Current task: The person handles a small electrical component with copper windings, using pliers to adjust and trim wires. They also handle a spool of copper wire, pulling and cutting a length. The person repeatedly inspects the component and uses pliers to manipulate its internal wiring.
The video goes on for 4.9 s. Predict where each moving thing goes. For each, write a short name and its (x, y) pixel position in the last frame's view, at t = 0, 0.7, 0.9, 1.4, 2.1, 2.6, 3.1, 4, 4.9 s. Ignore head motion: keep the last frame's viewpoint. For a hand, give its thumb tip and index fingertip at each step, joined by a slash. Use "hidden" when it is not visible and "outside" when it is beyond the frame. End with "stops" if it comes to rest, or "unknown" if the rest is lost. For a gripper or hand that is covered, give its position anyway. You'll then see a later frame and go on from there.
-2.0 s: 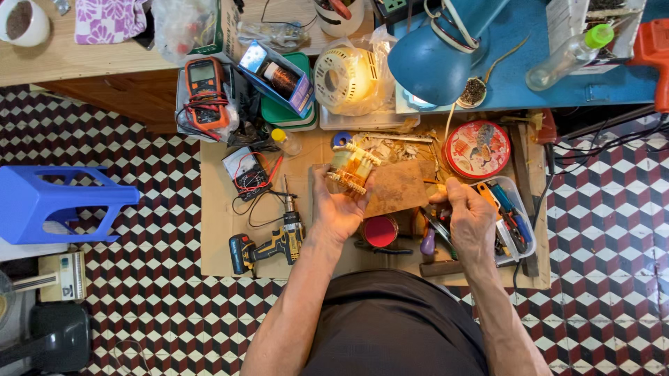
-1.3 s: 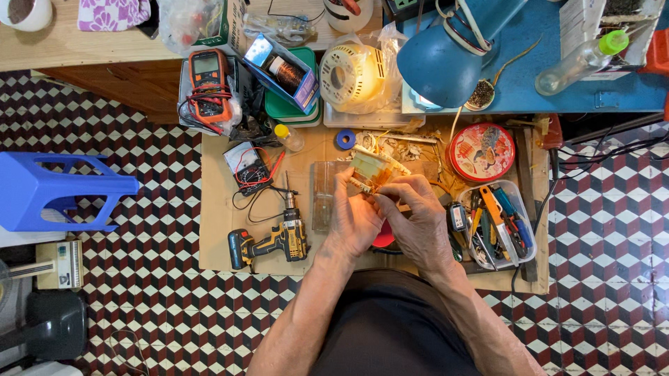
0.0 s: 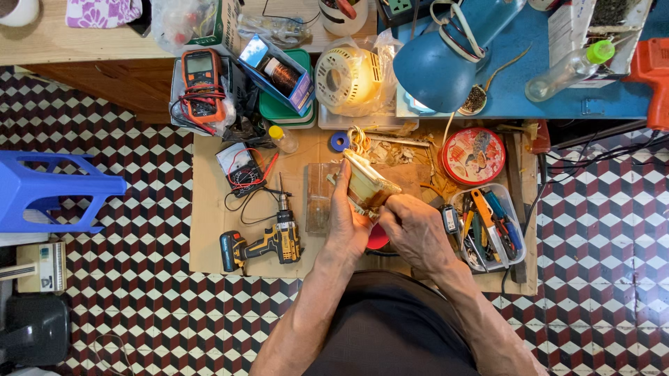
cream transformer bobbin with coiled leads: (367, 185) (368, 200) (358, 192) (359, 188) (370, 161) (376, 155) (383, 147) (392, 149) (383, 184)
left hand: (341, 165)/(363, 164) (355, 175)/(397, 187) (333, 194)/(384, 176) (351, 184)/(381, 176) (345, 157)/(374, 150) (360, 154)/(374, 158) (382, 149)/(346, 160) (408, 159)/(364, 138) (344, 150)/(335, 130)
right hand: (385, 212)/(393, 217) (474, 189)/(453, 195) (470, 154)/(462, 171) (459, 157)/(455, 175) (424, 172)/(420, 171) (400, 149)/(393, 140) (413, 150)/(403, 140) (413, 154)/(409, 156) (388, 202)/(391, 175)

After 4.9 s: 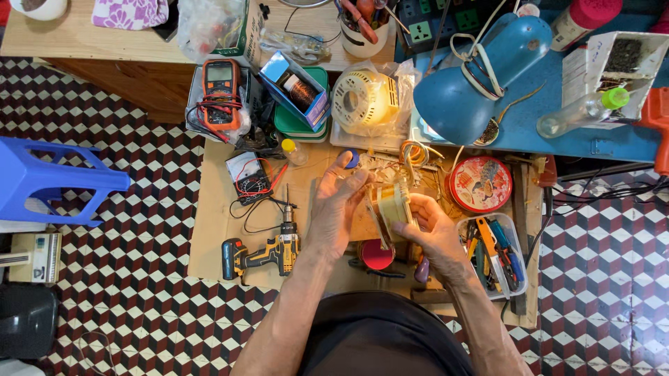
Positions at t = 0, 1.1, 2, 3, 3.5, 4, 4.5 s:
cream transformer bobbin with coiled leads: (393, 208) (422, 238) (492, 205) (415, 243) (421, 234) (441, 220) (492, 219)
loose strand of copper wire: hidden (303, 233) (314, 240) (368, 228) (376, 234) (342, 231) (327, 247)
left hand: (360, 174)/(351, 152) (201, 203)/(210, 190) (181, 223)/(190, 209) (347, 222)/(375, 239) (327, 211)/(350, 220) (267, 237)/(286, 232) (188, 217)/(199, 210)
right hand: (397, 227)/(402, 199) (431, 241)/(421, 219) (499, 212)/(498, 196) (421, 264)/(422, 226) (419, 247)/(427, 222) (467, 225)/(448, 211) (490, 229)/(511, 209)

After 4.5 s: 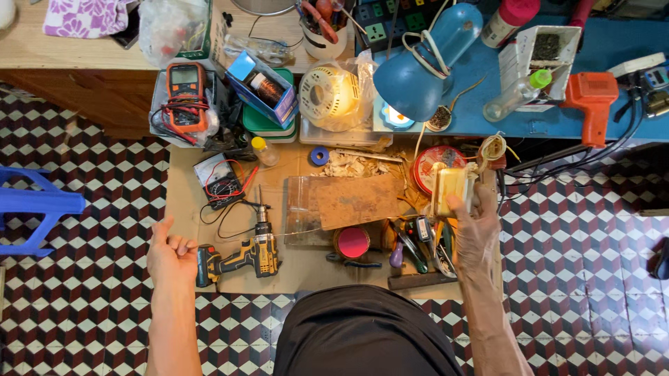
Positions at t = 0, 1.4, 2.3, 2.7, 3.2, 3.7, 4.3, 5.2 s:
cream transformer bobbin with coiled leads: (453, 191) (421, 204) (435, 196) (470, 178) (486, 165) (483, 181) (469, 186) (469, 184)
loose strand of copper wire: (303, 232) (404, 163) (321, 198) (313, 200) (318, 214) (316, 188) (309, 189) (301, 181)
left hand: (157, 215)/(168, 209) (375, 135)/(390, 147) (230, 175)/(243, 179) (176, 178)/(194, 177) (206, 205)/(219, 207) (192, 203)/(208, 204) (308, 203)/(295, 193) (264, 174)/(277, 175)
right hand: (451, 198)/(469, 181) (428, 210)/(426, 184) (456, 184)/(447, 180) (464, 180)/(484, 174) (486, 160)/(505, 163) (506, 177)/(490, 162) (485, 182)/(478, 165) (491, 180)/(478, 166)

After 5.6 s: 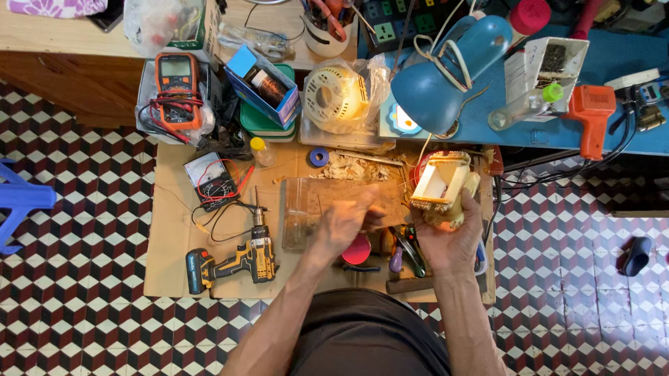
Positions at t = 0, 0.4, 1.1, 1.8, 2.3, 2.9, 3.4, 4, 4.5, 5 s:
cream transformer bobbin with coiled leads: (441, 188) (400, 209) (418, 189) (420, 210) (436, 211) (449, 214) (380, 199) (370, 204) stops
loose strand of copper wire: (303, 186) (398, 168) (362, 266) (306, 215) (315, 218) (280, 232) (152, 275) (11, 304) outside (139, 350)
left hand: (369, 192)/(378, 213) (383, 148)/(389, 154) (322, 246)/(333, 249) (194, 152)/(206, 149) (196, 166)/(209, 158) (80, 197)/(99, 191) outside (29, 333)/(46, 302) outside outside
right hand: (467, 192)/(448, 179) (408, 219)/(412, 199) (431, 189)/(419, 185) (423, 218)/(431, 197) (432, 226)/(450, 188) (447, 228)/(463, 201) (376, 218)/(395, 182) (259, 303)/(239, 312) (157, 277)/(152, 293) (175, 303)/(171, 313)

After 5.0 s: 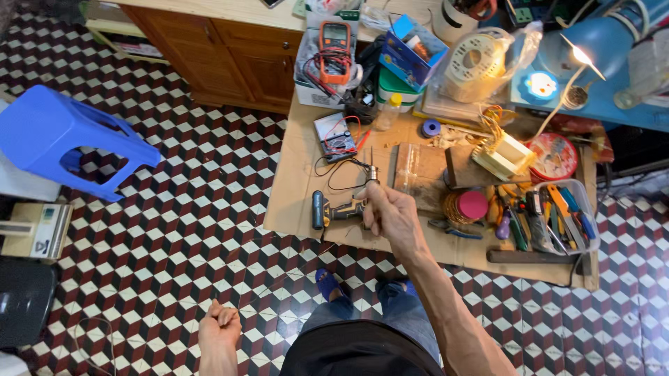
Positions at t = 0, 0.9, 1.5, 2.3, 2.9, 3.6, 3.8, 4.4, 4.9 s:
copper wire spool with pink cap: (467, 205) (467, 205) (468, 205) (466, 221) (506, 244) (508, 198) (506, 186) (497, 171) (493, 173)
loose strand of copper wire: (303, 245) (525, 270) (572, 316) (546, 253) hidden hidden hidden hidden hidden
left hand: (211, 294)/(213, 292) (423, 290)/(395, 307) (515, 220)/(482, 184) (493, 230)/(484, 191) (526, 264)/(558, 210) (541, 182)/(503, 173) (540, 165)/(506, 161) (537, 154)/(494, 156) (523, 145)/(495, 155)
right hand: (372, 187)/(358, 201) (624, 273)/(613, 249) (602, 334)/(594, 317) (551, 263)/(541, 260) (552, 226)/(528, 246) (550, 194)/(528, 187) (549, 182)/(531, 170) (534, 167)/(525, 152) (587, 150)/(531, 163)

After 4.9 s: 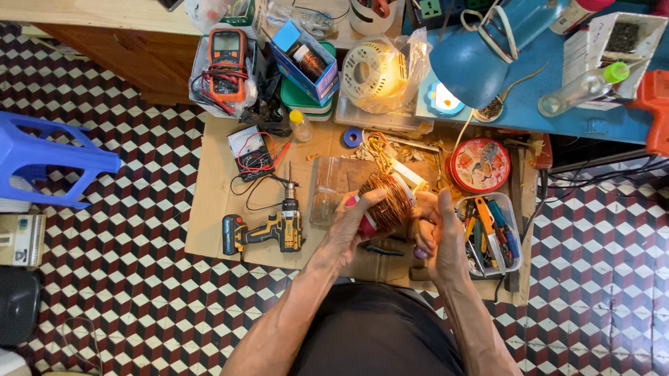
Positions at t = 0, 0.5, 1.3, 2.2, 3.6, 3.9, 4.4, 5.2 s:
copper wire spool with pink cap: (383, 205) (391, 216) (397, 200) (381, 194) (341, 209) (302, 232) (297, 216) outside
loose strand of copper wire: hidden hidden (437, 214) hidden hidden (356, 212) (335, 239) (313, 331)
left hand: (379, 193)/(375, 190) (377, 212)/(392, 196) (387, 198)/(389, 185) (381, 184)/(381, 185) (341, 214)/(357, 183) (318, 254)/(342, 217) (322, 220)/(325, 193) outside/(280, 365)
right hand: (453, 195)/(416, 197) (466, 160)/(427, 159) (453, 214)/(446, 207) (398, 221)/(397, 195) (402, 223)/(396, 222) (359, 204)/(370, 216) (342, 240)/(343, 256) (326, 327)/(332, 341)

